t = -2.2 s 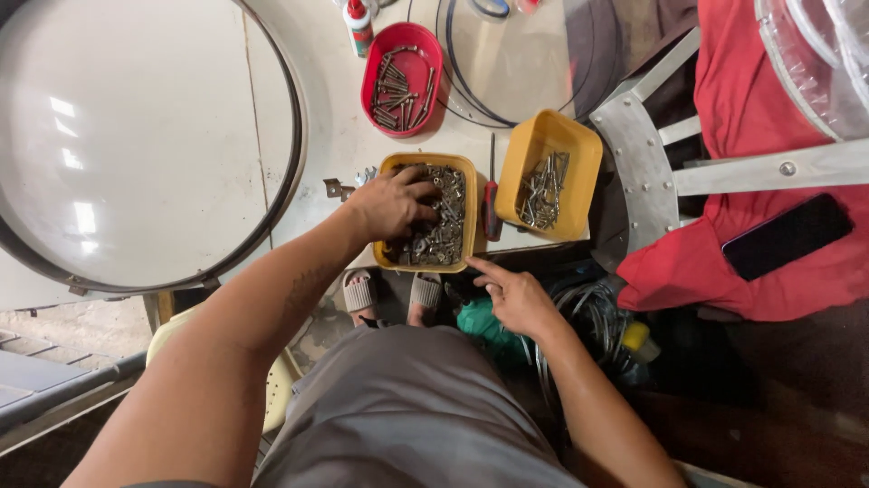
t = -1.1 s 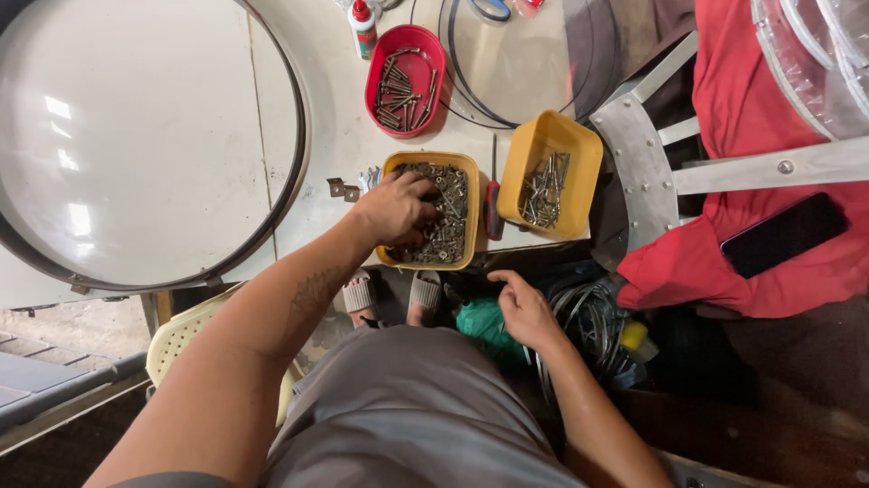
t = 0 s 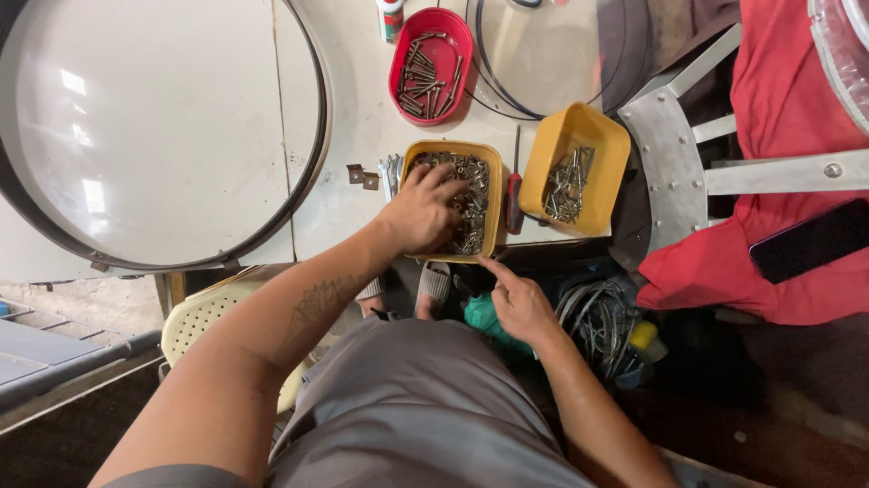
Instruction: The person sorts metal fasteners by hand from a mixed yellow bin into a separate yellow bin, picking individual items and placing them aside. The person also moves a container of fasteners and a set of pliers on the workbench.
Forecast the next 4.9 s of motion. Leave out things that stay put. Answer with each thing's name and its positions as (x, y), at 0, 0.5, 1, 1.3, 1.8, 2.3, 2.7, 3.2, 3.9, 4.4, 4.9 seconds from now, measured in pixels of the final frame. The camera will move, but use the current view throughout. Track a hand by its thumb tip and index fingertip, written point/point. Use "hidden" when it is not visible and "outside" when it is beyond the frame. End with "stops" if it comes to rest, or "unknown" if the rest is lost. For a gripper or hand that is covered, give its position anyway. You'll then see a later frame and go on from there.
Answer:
left hand: (457, 229)/(452, 218) (442, 248)/(452, 225) (448, 245)/(458, 228) (444, 244)/(454, 229) (442, 245)/(454, 231) (444, 247)/(452, 227) (447, 234)/(459, 211) (465, 247)/(482, 222) (451, 234)/(448, 225) (469, 247)/(466, 233) (422, 224)/(400, 197)
right hand: (502, 288)/(482, 259) (726, 246)/(748, 251) (770, 228)/(827, 286) (775, 230)/(843, 277) (788, 235)/(859, 283) (502, 263)/(499, 238) (481, 265)/(478, 250) (487, 267)/(486, 254) (490, 265)/(487, 251) (487, 265)/(485, 251) (488, 237)/(499, 242)

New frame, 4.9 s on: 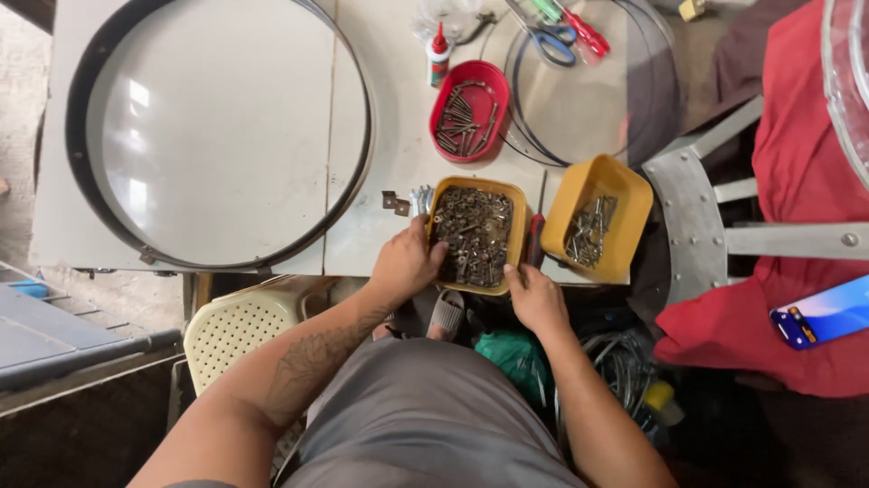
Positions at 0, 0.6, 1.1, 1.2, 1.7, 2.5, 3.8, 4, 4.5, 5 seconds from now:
yellow bin of mixed nuts and washers: (475, 236) (409, 198) (258, 112) (255, 108) stops
yellow bin of long bolts: (597, 220) (597, 220) (597, 220) (597, 220) (597, 220) (597, 220) (397, 201) (391, 205) (396, 202) (383, 202)
set of pliers: hidden hidden (453, 225) (453, 225) (453, 225) (484, 209) stops
pair of small square metal brackets: (395, 203) (395, 203) (395, 203) (395, 203) (395, 203) (395, 203) (307, 214) (341, 211) (353, 192) (366, 171)
left hand: (444, 248)/(426, 220) (366, 218)/(361, 224) (210, 132)/(209, 138) (208, 124)/(205, 129) (326, 173)/(310, 147) (481, 259)/(488, 204) (302, 214)/(306, 203) (338, 215)/(343, 201) (380, 184)/(379, 188) (343, 208)/(338, 199)
right hand: (507, 266)/(516, 272) (458, 227)/(464, 242) (515, 298)/(517, 301) (524, 314)/(526, 317) (568, 287)/(553, 304) (602, 287)/(579, 308) (417, 240)/(414, 257) (411, 257)/(410, 271) (430, 241)/(437, 244) (449, 238)/(438, 228)

